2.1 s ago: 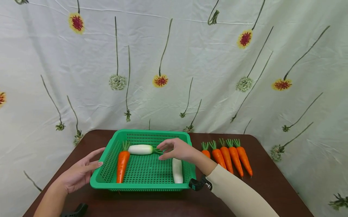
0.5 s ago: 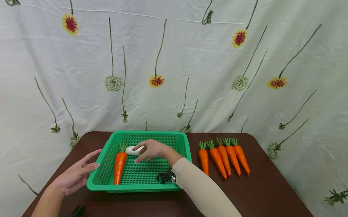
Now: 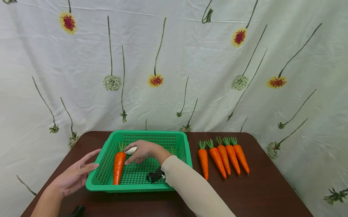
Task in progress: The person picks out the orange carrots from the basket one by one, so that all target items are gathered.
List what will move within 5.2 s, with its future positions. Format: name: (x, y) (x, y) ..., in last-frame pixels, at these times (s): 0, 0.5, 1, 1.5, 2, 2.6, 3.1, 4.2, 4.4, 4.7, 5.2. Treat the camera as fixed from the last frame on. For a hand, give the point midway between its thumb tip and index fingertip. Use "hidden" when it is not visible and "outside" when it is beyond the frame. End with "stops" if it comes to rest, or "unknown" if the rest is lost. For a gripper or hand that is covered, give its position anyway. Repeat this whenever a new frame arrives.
orange carrot with green top: (119, 165) (119, 165) (119, 165) (118, 166) (118, 166) (118, 165) (119, 164) (129, 159) (134, 156) (142, 154) (162, 155)
right hand: (119, 158) (116, 158) (113, 158) (110, 159) (110, 158) (109, 157) (110, 154) (118, 146) (123, 143) (132, 141) (152, 141)

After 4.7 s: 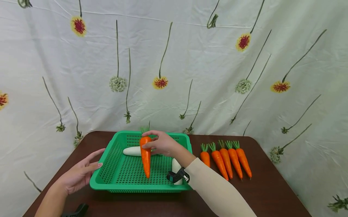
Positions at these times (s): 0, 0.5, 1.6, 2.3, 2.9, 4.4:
orange carrot with green top: (146, 154) (165, 156) (204, 159) (227, 161) (243, 161) (253, 161)
right hand: (136, 141) (155, 142) (196, 144) (220, 147) (234, 148) (245, 152)

